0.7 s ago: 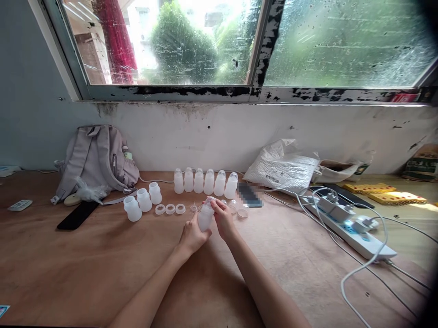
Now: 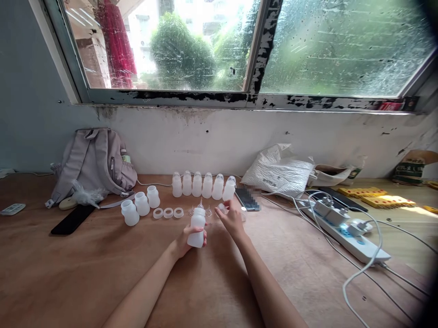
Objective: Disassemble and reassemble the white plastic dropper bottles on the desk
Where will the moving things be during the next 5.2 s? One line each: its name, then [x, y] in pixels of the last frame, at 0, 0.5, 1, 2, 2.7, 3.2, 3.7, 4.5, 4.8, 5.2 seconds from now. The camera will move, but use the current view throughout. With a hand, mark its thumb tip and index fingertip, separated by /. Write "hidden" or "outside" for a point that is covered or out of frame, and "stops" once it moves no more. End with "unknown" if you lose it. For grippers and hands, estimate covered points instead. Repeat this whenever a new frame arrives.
white plastic bottle: [196, 231] [193, 227] [194, 229] [202, 245] [194, 235] [196, 237] [197, 239] [171, 192] [165, 188] [165, 194]
clear domed cap: [222, 210] [222, 220] stops
white screw collar ring: [199, 213] [193, 209] [195, 211] [210, 222] [200, 215] [205, 217] [207, 220] [205, 219] [195, 233] [196, 232]
clear silicone dropper tip: [201, 204] [193, 201] [195, 203] hidden [203, 207] [208, 211] [210, 214] [207, 214] [196, 226] [196, 228]
left hand: [202, 229]/[207, 224] [198, 223]/[202, 220] [200, 226]/[203, 222] [204, 241]/[214, 241] [196, 228]/[208, 227] [196, 218]/[212, 226] [198, 221]/[212, 228] [175, 193]/[172, 180] [170, 187]/[166, 180] [169, 190]/[165, 186]
right hand: [217, 208]/[223, 205] [236, 199]/[237, 206] [240, 199]/[238, 208] [205, 216]/[203, 218] [209, 210]/[204, 207] [212, 207]/[209, 213] [212, 209]/[210, 213] [210, 209]/[205, 209] [198, 221]/[194, 222] [195, 224]/[193, 226]

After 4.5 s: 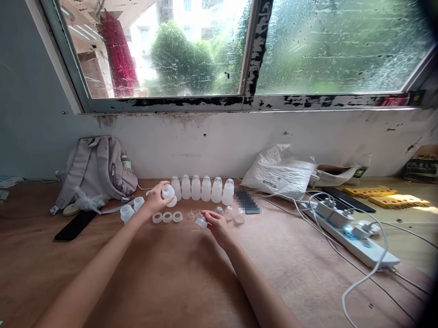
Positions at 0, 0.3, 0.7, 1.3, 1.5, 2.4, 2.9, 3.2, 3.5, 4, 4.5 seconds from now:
white screw collar ring: [201, 222] [192, 237] [193, 236] [192, 234] [192, 234] [180, 238] [160, 226] [155, 228] stops
clear silicone dropper tip: [203, 218] [193, 230] [194, 232] [194, 231] [193, 230] [184, 234] [192, 221] stops
left hand: [172, 197]/[169, 184] [168, 192]/[164, 185] [167, 194]/[163, 190] [166, 188]/[166, 180] [176, 215]/[183, 206] [184, 241]/[186, 230] [163, 228]/[161, 220] [158, 229]/[153, 221] [156, 230]/[153, 221] [167, 225]/[172, 212] [178, 184]/[178, 177]
right hand: [206, 213]/[202, 213] [194, 225]/[191, 226] [192, 228]/[190, 230] [192, 231]/[193, 233] [194, 229]/[196, 234] [186, 229]/[189, 233] [195, 220]/[197, 219] [194, 228]/[192, 221] [195, 226]/[194, 221] [196, 223]/[196, 223] [202, 221]/[200, 220]

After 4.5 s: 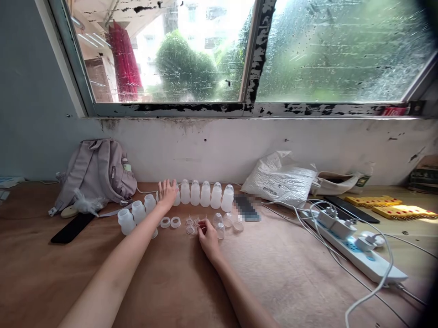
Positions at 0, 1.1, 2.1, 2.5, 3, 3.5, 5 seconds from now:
white plastic bottle: [176, 196] hidden [201, 259] [201, 260] [201, 260] [202, 260] [190, 255]
clear domed cap: hidden [200, 222] [232, 219] [231, 227] [230, 233] stops
right hand: [200, 227]/[198, 226] [199, 222]/[197, 220] [230, 216]/[235, 216] [231, 220]/[232, 219] [234, 220]/[236, 224] [240, 213]/[240, 216] [194, 228]/[197, 229]

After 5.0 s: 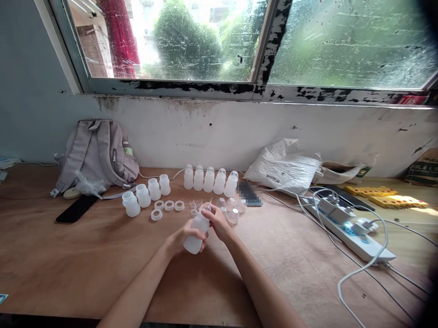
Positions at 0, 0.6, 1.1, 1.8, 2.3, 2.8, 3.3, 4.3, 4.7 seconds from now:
white plastic bottle: [196, 235] [195, 233] [196, 234] [180, 183] [175, 181] stops
white screw collar ring: [205, 212] [203, 214] [205, 216] [201, 218] [191, 229] [190, 229] [193, 220] [189, 223] [186, 227]
clear silicone dropper tip: hidden [207, 208] [209, 210] [202, 212] [190, 225] [191, 225] [195, 216] [192, 221] [198, 216]
left hand: [204, 236]/[210, 226] [200, 216]/[208, 223] [199, 215]/[209, 225] [186, 178]/[181, 174] [181, 177]/[177, 174] [179, 177]/[177, 174] [183, 193]/[186, 190] [191, 229]/[190, 224] [189, 230]/[188, 222]
right hand: [201, 210]/[203, 211] [209, 204]/[209, 208] [211, 203]/[208, 205] [204, 209]/[201, 210] [188, 236]/[187, 225] [187, 236]/[188, 225] [194, 216]/[195, 218] [195, 221]/[195, 218] [200, 217]/[201, 216]

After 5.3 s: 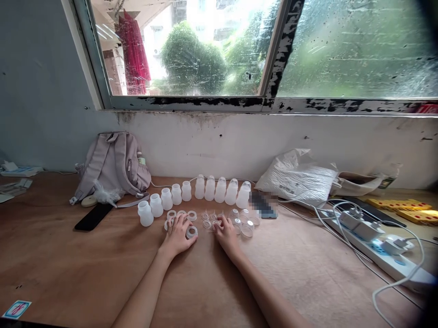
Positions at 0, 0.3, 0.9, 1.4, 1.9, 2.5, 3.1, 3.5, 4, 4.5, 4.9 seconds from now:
white plastic bottle: [200, 189] [200, 189] [200, 189] [200, 189] [200, 189] [200, 193] [210, 235] [207, 243] [206, 248] [207, 249] [205, 242]
clear domed cap: [201, 179] [201, 179] [201, 179] [201, 179] [201, 179] [211, 197] [227, 223] [228, 223] [239, 215] [262, 221] [261, 226]
white screw collar ring: [192, 232] [184, 229] [181, 224] stops
white screw collar ring: hidden hidden hidden hidden hidden hidden [222, 226] [221, 229] [222, 235] [223, 236] [218, 224]
clear silicone dropper tip: hidden hidden hidden hidden hidden hidden hidden hidden [228, 230] [229, 231] [222, 217]
left hand: [196, 236]/[193, 228] [187, 231]/[185, 219] [184, 227]/[182, 213] [187, 224]/[186, 214] [196, 230]/[200, 226] [197, 230]/[196, 217] [213, 247]/[210, 232] [207, 241]/[216, 240] [204, 245]/[217, 249] [207, 250]/[215, 252] [208, 243]/[213, 244]
right hand: [218, 224]/[216, 221] [219, 225]/[215, 222] [219, 226]/[215, 222] [220, 224]/[217, 219] [210, 198]/[206, 189] [200, 196]/[199, 187] [227, 220]/[225, 218] [230, 220]/[227, 216] [246, 214]/[241, 207] [260, 218]/[265, 216] [260, 212]/[263, 211]

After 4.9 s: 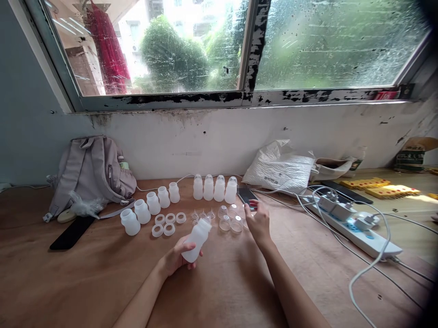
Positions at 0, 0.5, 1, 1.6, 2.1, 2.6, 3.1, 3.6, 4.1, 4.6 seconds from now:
white plastic bottle: [195, 243] [191, 237] [204, 244] [200, 253] [193, 243] [196, 244] [196, 245] [188, 226] [186, 223] [183, 191]
white screw collar ring: [205, 225] [197, 219] [215, 228] [213, 233] [206, 226] [209, 228] [209, 228] [208, 234] [202, 240] [202, 240]
clear silicone dropper tip: [209, 217] [201, 210] [207, 217] [217, 226] [211, 220] [214, 222] [214, 222] [209, 228] [201, 237] [201, 237]
left hand: [195, 247]/[201, 246] [192, 237]/[196, 237] [207, 256]/[204, 240] [196, 246]/[211, 251] [189, 240]/[204, 244] [195, 240]/[203, 243] [195, 238]/[202, 245] [184, 227]/[191, 223] [189, 229]/[184, 215] [179, 224]/[178, 213]
right hand: [246, 207]/[249, 205] [234, 213]/[233, 215] [208, 222]/[213, 231] [208, 225]/[211, 227] [217, 217]/[215, 220] [219, 215]/[218, 219] [216, 219]/[215, 221] [209, 227]/[209, 227] [195, 217]/[193, 212] [184, 187]/[183, 186]

